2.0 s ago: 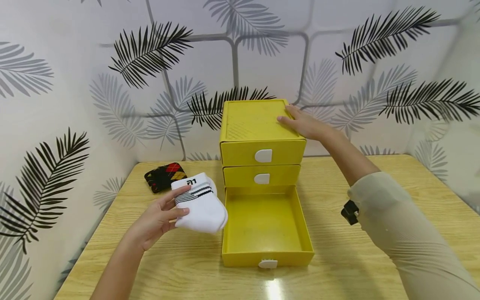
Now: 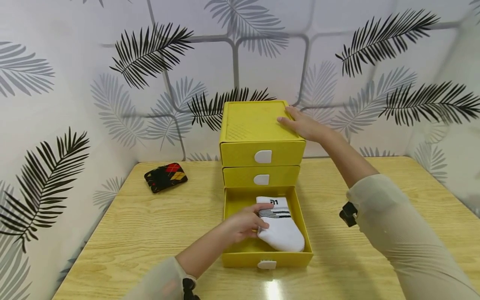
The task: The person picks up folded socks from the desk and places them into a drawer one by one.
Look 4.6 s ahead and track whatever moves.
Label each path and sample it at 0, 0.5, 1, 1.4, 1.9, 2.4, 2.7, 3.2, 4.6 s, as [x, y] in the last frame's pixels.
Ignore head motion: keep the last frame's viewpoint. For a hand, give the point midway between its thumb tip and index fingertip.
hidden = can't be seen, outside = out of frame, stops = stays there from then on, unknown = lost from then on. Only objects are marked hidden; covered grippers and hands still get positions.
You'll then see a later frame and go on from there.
folded black argyle socks: [166, 177] [166, 177] [166, 177] [166, 177] [166, 177] [169, 175] [170, 176] [174, 184] [175, 189]
left hand: [271, 211] [269, 217] [271, 217] [258, 208] [203, 175] [176, 175] [176, 175] [179, 178] [180, 181]

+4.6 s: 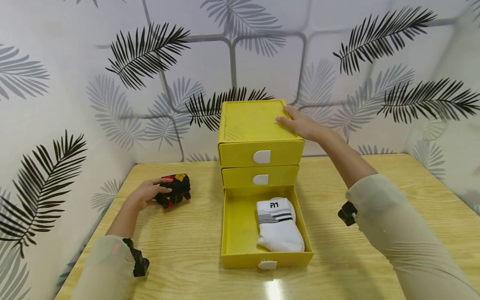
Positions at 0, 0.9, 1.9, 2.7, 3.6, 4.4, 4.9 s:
folded black argyle socks: [173, 190] [180, 194] [208, 209] [243, 221] [246, 230] [245, 224] [245, 224]
left hand: [179, 182] [185, 184] [210, 197] [241, 208] [244, 209] [280, 260] [274, 251]

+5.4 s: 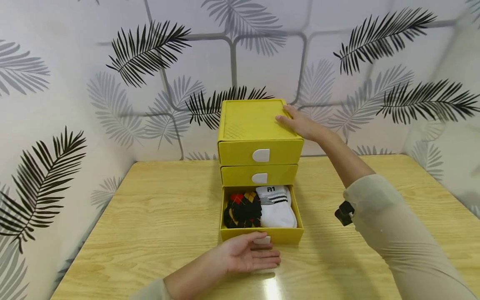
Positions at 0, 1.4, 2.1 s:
yellow drawer with white tab: [262, 234] [259, 197] [258, 192]
left hand: [269, 231] [266, 197] [265, 192]

